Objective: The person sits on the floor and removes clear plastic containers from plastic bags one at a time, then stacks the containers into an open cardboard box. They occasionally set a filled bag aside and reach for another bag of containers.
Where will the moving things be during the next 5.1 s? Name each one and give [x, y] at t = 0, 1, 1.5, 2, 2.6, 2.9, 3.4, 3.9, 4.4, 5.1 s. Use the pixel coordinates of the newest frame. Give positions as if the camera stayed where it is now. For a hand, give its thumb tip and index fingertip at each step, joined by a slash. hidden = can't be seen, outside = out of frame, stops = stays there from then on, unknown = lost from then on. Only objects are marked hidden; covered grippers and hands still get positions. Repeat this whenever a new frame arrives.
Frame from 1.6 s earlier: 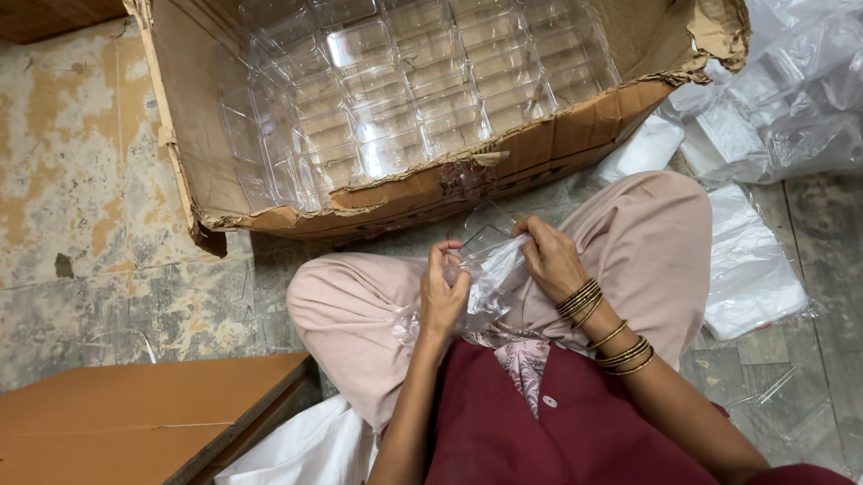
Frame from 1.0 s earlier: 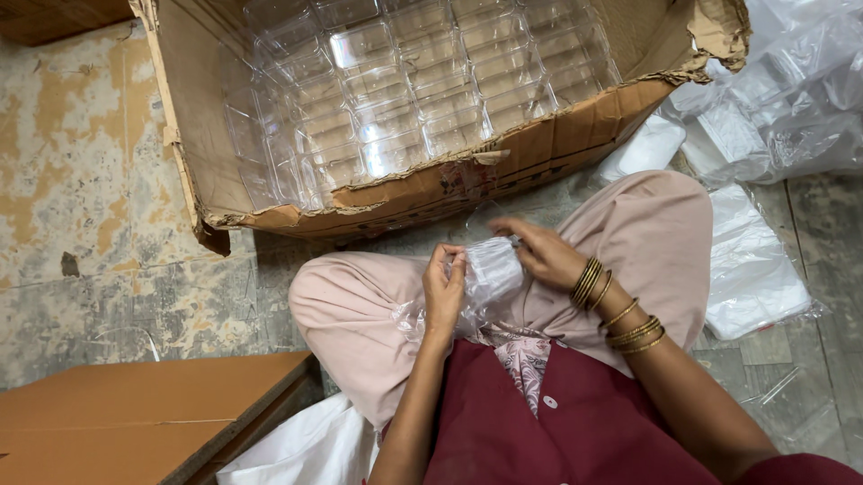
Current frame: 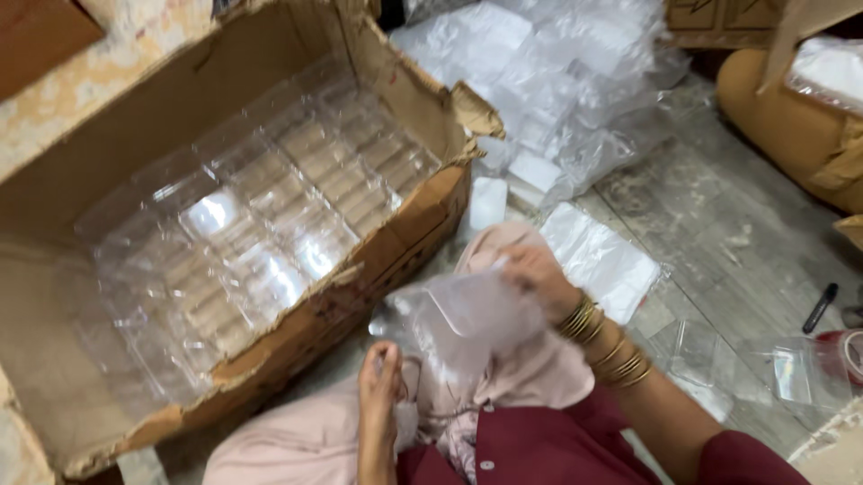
thin clear plastic bag: [369, 429] [406, 374] [410, 380] [406, 352] [423, 387] [419, 388] [415, 401] [417, 406] [391, 422] [428, 401]
clear plastic container: [387, 320] [387, 320] [387, 320] [387, 320] [387, 320] [387, 320] [387, 320] [387, 320] [395, 326] [519, 273]
left hand: [392, 350]/[397, 350] [373, 353]/[344, 319] [389, 346]/[392, 357] [334, 363]/[365, 346] [394, 354]/[397, 357] [389, 349]/[388, 365] [394, 354]/[393, 366] [379, 363]/[387, 366] [366, 381]/[370, 388] [416, 347]/[422, 348]
right hand: [506, 271]/[498, 275] [404, 343]/[410, 347] [413, 331]/[404, 331] [428, 300]/[433, 317] [403, 368]/[393, 342] [406, 354]/[417, 361] [404, 366]/[401, 362] [412, 346]/[412, 344] [397, 345]/[392, 304] [499, 310]/[512, 253]

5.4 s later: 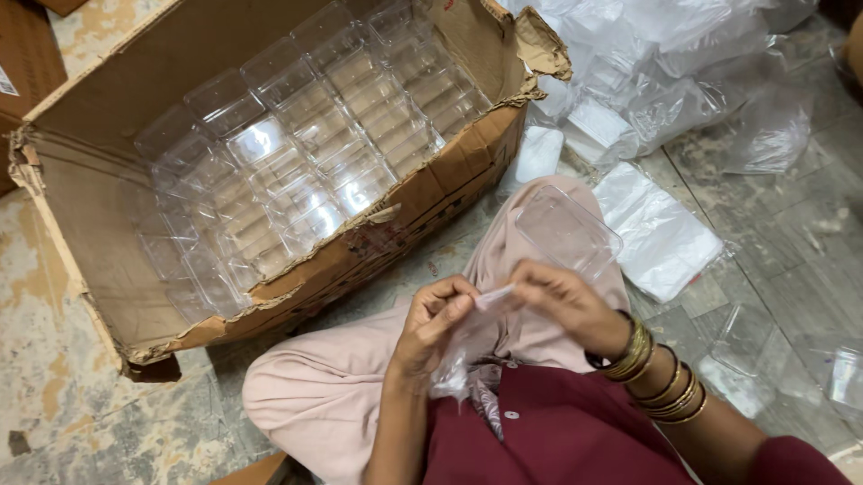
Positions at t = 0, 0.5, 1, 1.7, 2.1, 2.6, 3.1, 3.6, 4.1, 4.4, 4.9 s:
thin clear plastic bag: [467, 339] [573, 303] [530, 267] [517, 325] [556, 201] outside hidden hidden hidden hidden hidden
clear plastic container: [566, 232] [570, 237] [541, 230] [522, 309] [563, 199] outside hidden hidden hidden hidden hidden
large torn open cardboard box: [286, 178] [286, 178] [286, 178] [286, 178] [286, 178] [286, 178] [286, 178] [298, 167] [283, 156] stops
clear plastic container: hidden hidden hidden hidden hidden hidden hidden [426, 73] [357, 41] [234, 234] [209, 235]
left hand: [467, 300]/[477, 306] [565, 277]/[577, 264] [506, 220]/[504, 212] [498, 264]/[498, 278] [476, 271]/[477, 267] [301, 300]/[298, 299] [223, 232]/[212, 227] [311, 284]/[297, 275] [307, 243]/[231, 215] [273, 238]/[184, 222] [254, 239]/[158, 247]
right hand: [523, 287]/[513, 294] [614, 299]/[636, 255] [579, 240]/[576, 200] [559, 288]/[544, 275] [634, 148]/[624, 166] outside outside [412, 75]/[453, 53] [360, 32]/outside [242, 196]/[248, 186] [381, 136]/[408, 88]

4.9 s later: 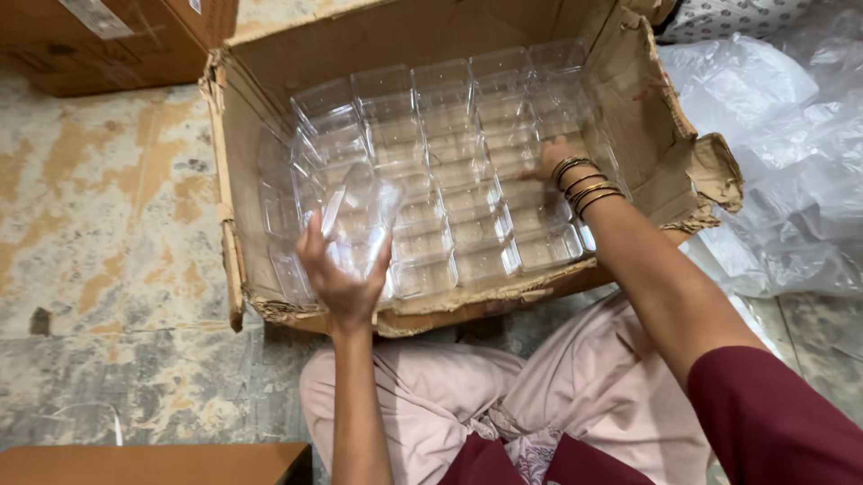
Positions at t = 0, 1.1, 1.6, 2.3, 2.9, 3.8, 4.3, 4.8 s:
clear plastic container: [359, 222] [521, 325] [521, 333] [526, 335] [526, 343] [532, 350] [526, 342] [528, 350]
clear plastic container: [529, 159] [559, 251] [528, 325] [537, 333] hidden hidden hidden hidden
clear plastic container: hidden hidden [546, 224] [543, 228] [545, 331] [548, 346] hidden hidden
clear plastic container: hidden hidden hidden hidden [564, 151] [557, 138] [550, 333] [571, 339]
left hand: [390, 240]/[315, 216] [490, 354]/[509, 312] [485, 335]/[489, 308] [489, 327]/[491, 313] [485, 335]/[497, 320] [490, 329]/[503, 317] [491, 333]/[502, 316] [487, 332]/[496, 315]
right hand: [509, 181]/[547, 148] [596, 269]/[577, 222] [546, 303]/[542, 292] [539, 244]/[531, 199] [541, 355]/[531, 316] [549, 162]/[582, 102] [525, 356]/[573, 267] [561, 207]/[577, 177]

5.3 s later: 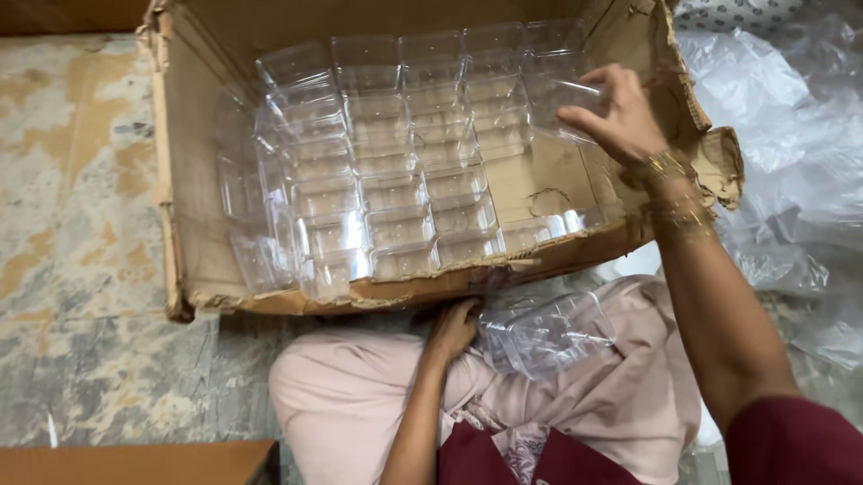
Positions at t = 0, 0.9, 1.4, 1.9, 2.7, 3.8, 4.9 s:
clear plastic container: [512, 339] [497, 313] hidden hidden hidden hidden hidden
clear plastic container: [564, 105] [595, 343] stops
left hand: [473, 316]/[481, 300] [464, 316]/[468, 298] [326, 443]/[330, 437] outside [386, 394]/[360, 379] [389, 392]/[366, 368] [550, 437]/[577, 430]
right hand: [558, 118]/[587, 83] [670, 319]/[692, 261] [598, 354]/[636, 315] unknown

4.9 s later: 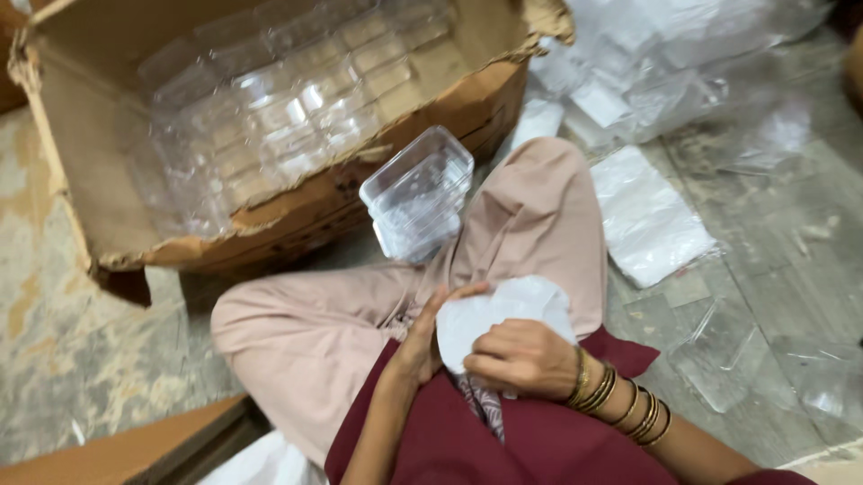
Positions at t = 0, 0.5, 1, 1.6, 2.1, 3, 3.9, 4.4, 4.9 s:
bunch of white plastic bags: [502, 321] [499, 339] [483, 305] [502, 290] [503, 289] [513, 279] [512, 279] [517, 278] [506, 293]
left hand: [446, 294]/[485, 289] [448, 336]/[478, 287] [445, 302]/[439, 277] [454, 306]/[455, 284] [449, 286]/[459, 281] [470, 310]/[477, 300] [462, 298]/[436, 294] [469, 293]/[470, 280] [440, 282]/[444, 275]
right hand: [484, 376]/[481, 362] [527, 323]/[505, 251] [519, 289]/[528, 251] [540, 270]/[564, 222] [542, 269]/[567, 220] [550, 264]/[579, 214] [548, 262]/[579, 213] [554, 259]/[585, 211] [577, 276]/[580, 274]

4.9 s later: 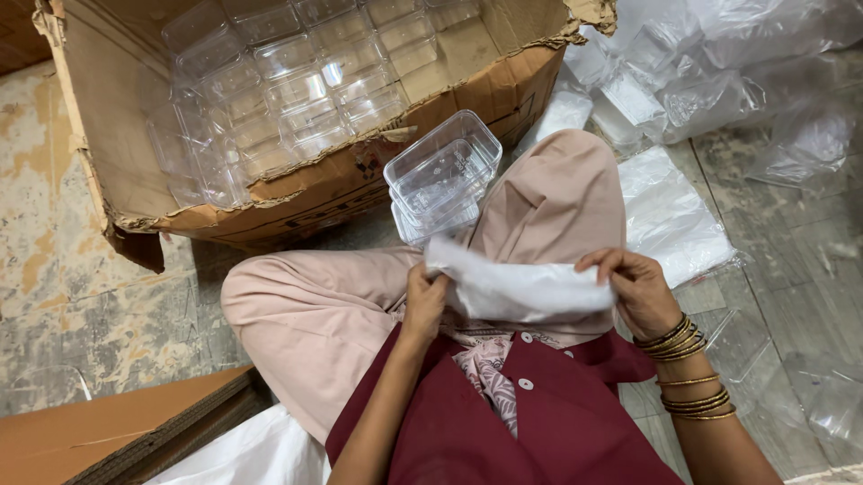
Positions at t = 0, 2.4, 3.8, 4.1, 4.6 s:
bunch of white plastic bags: [519, 287] [318, 359] [393, 295] [415, 301] [427, 292]
left hand: [452, 271]/[457, 264] [249, 366]/[216, 358] [368, 274]/[383, 267] [379, 268]/[394, 263] [352, 254]/[382, 241]
right hand: [594, 276]/[598, 274] [410, 333]/[409, 332] [414, 309]/[422, 214] [407, 280]/[402, 277] [427, 261]/[422, 253]

